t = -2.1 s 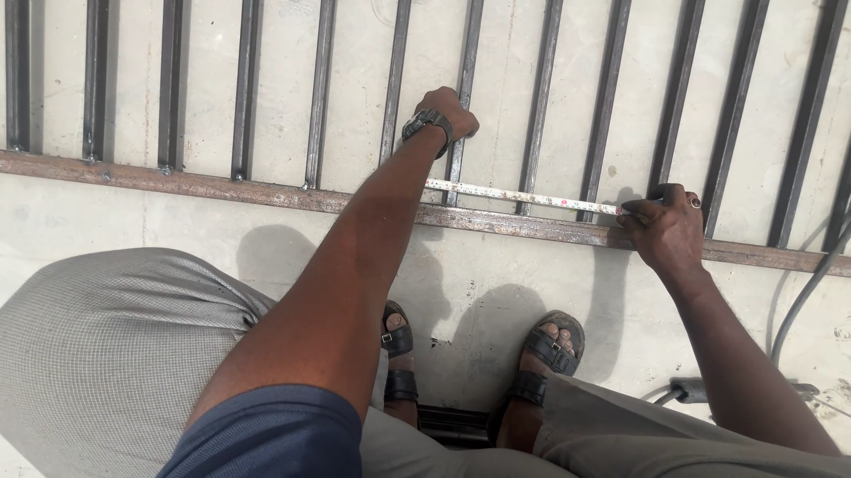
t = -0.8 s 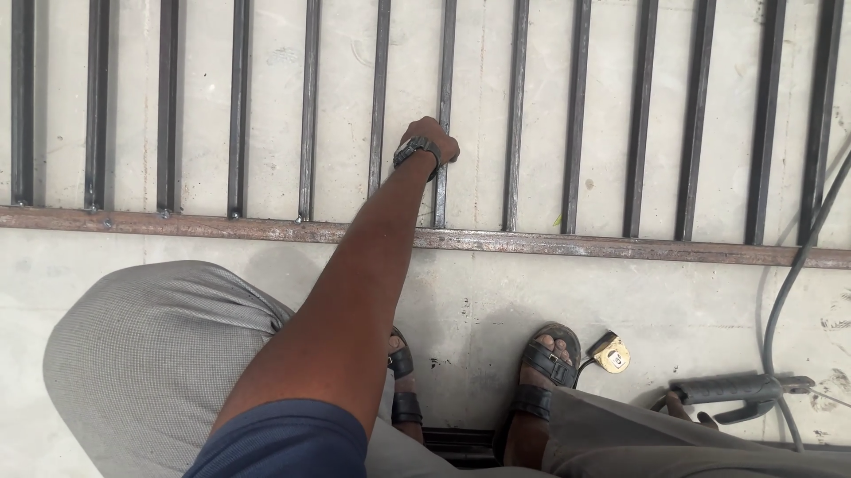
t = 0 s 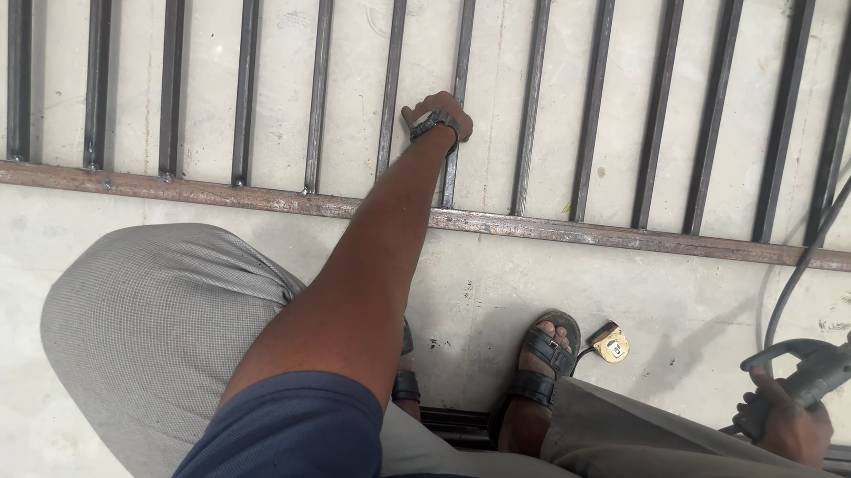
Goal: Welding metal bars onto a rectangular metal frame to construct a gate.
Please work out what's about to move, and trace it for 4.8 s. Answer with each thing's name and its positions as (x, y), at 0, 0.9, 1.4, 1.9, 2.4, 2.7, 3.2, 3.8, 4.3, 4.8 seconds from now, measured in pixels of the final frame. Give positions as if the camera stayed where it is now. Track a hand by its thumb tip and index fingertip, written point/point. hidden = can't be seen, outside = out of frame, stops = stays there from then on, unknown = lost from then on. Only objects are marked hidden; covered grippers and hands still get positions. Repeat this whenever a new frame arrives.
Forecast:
welding electrode holder with cable: (802, 385) (585, 273) (578, 268) (577, 270) (576, 270) (575, 267) (579, 266) (576, 271) (694, 272) (778, 395)
left hand: (457, 127)/(452, 120) (459, 128)/(454, 118) (458, 127)/(454, 117) (460, 125)/(457, 118) (460, 128)/(458, 121) (460, 126)/(457, 117) (460, 118)/(457, 113) (463, 119)/(456, 110) (463, 118)/(455, 107) (475, 112)/(460, 98)
right hand: (740, 381)/(753, 384) (578, 348)/(607, 254) (565, 343)/(594, 252) (565, 345)/(595, 254) (563, 345)/(594, 254) (564, 345)/(594, 252) (563, 342)/(598, 250) (559, 346)/(594, 255) (639, 304)/(664, 284) (726, 372)/(768, 396)

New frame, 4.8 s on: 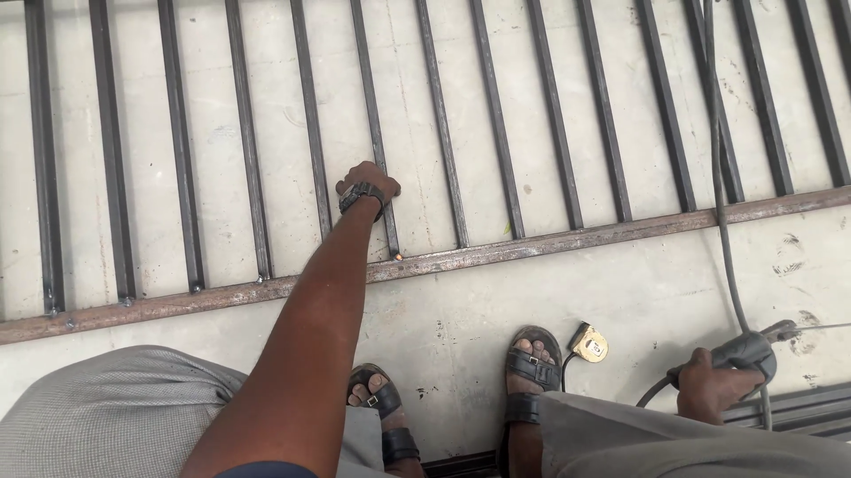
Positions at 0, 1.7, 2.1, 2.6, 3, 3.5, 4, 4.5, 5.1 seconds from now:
yellow tape measure: (589, 344) outside (822, 37) (704, 172) (659, 155) (644, 153) (601, 147) (599, 140) (603, 231)
welding electrode holder with cable: (738, 356) (715, 297) stops
left hand: (394, 192)/(379, 184) outside outside (453, 135)/(425, 128) (455, 145)/(440, 144) (459, 143)/(443, 138) (450, 142)/(442, 137) (449, 143)/(437, 139) (449, 135)/(429, 126)
right hand: (691, 350)/(735, 360) outside (785, 85)/(782, 49) (683, 189)/(692, 178) (639, 181)/(647, 171) (625, 183)/(629, 172) (580, 183)/(582, 173) (577, 184)/(578, 174) (587, 269)/(587, 265)

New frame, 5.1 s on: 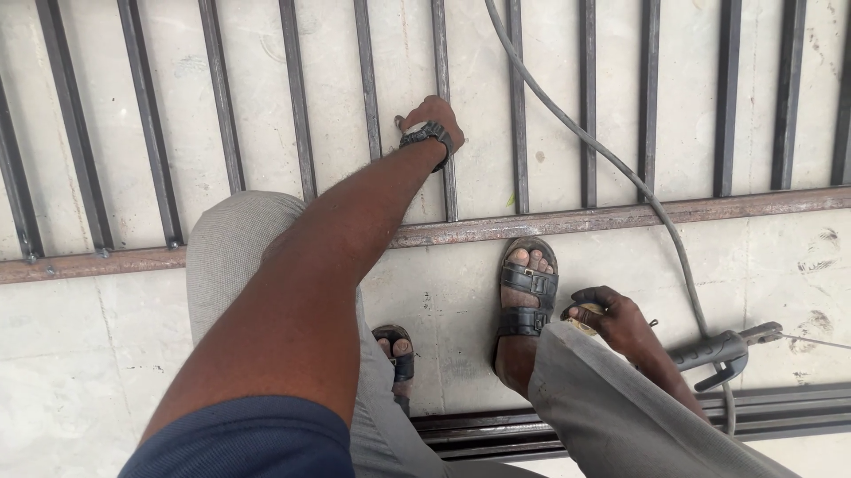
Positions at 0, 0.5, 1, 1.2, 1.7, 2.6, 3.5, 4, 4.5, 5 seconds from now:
yellow tape measure: (585, 316) (584, 367) stops
welding electrode holder with cable: (711, 352) (732, 331) (752, 313) (762, 320) (596, 327) (581, 325) (579, 326) (585, 324) (581, 331) (760, 339)
left hand: (453, 136)/(433, 122) (458, 121)/(429, 99) (447, 134)/(416, 109) (451, 160)/(426, 141) (452, 167)/(432, 148) (459, 170)/(435, 152) (457, 172)/(436, 153) (453, 166)/(435, 149) (454, 170)/(435, 153) (465, 98)/(465, 75)

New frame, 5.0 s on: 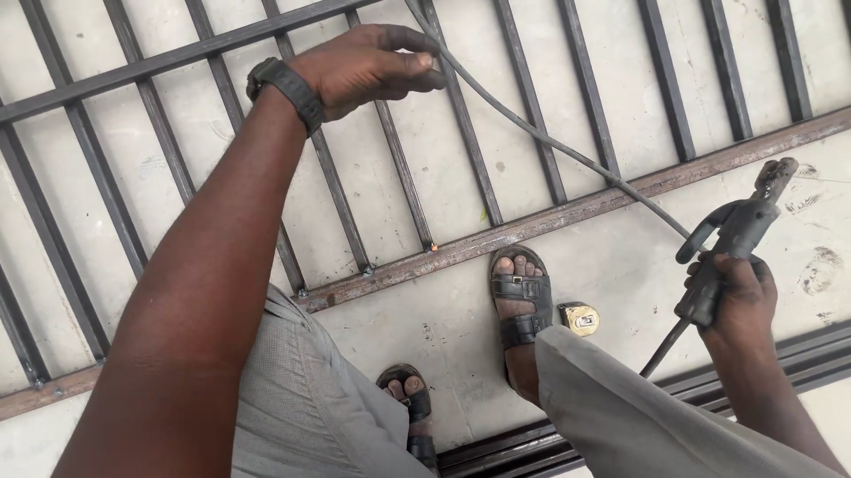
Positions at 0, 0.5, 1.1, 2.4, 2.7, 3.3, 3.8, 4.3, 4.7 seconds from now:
yellow tape measure: (578, 319) (578, 319) (596, 290) (669, 199) (617, 199) (579, 203) (555, 207) (584, 272) (570, 293)
welding electrode holder with cable: (735, 242) (758, 311) stops
left hand: (420, 84)/(417, 64) (406, 110)/(410, 101) (489, 210)/(516, 195) (470, 196)/(483, 190) (471, 192)/(478, 194) (476, 194)/(473, 198) stops
right hand: (708, 261)/(712, 252) (646, 304)/(680, 279) (563, 311)/(579, 283) (661, 213)/(667, 198) (617, 216)/(622, 202) (585, 222)/(585, 209) (559, 227)/(560, 215) (582, 286)/(587, 269) (527, 264)/(533, 249)

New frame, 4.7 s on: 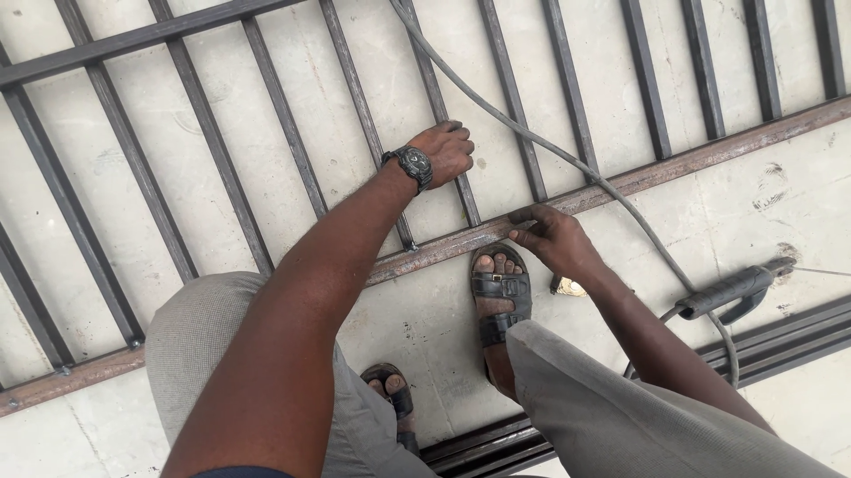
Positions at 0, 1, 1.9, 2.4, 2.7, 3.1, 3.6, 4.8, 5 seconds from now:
welding electrode holder with cable: (731, 289) (749, 269) outside (730, 300) (631, 294) (619, 294) (614, 294) (617, 286) (613, 287)
left hand: (449, 165)/(447, 168) (447, 153)/(446, 157) (453, 153)/(450, 157) (453, 152)/(453, 153) (454, 151)/(453, 152) (453, 150)/(454, 150) (454, 150)/(460, 146) (455, 142)/(456, 143) (455, 142)/(456, 143)
right hand: (511, 238)/(516, 221) (653, 253)/(700, 240) (806, 287)/(810, 290) (771, 348)/(782, 282) (607, 374)/(661, 269) (597, 378)/(641, 273) (592, 377)/(634, 274) (594, 368)/(636, 265) (592, 367)/(634, 267)

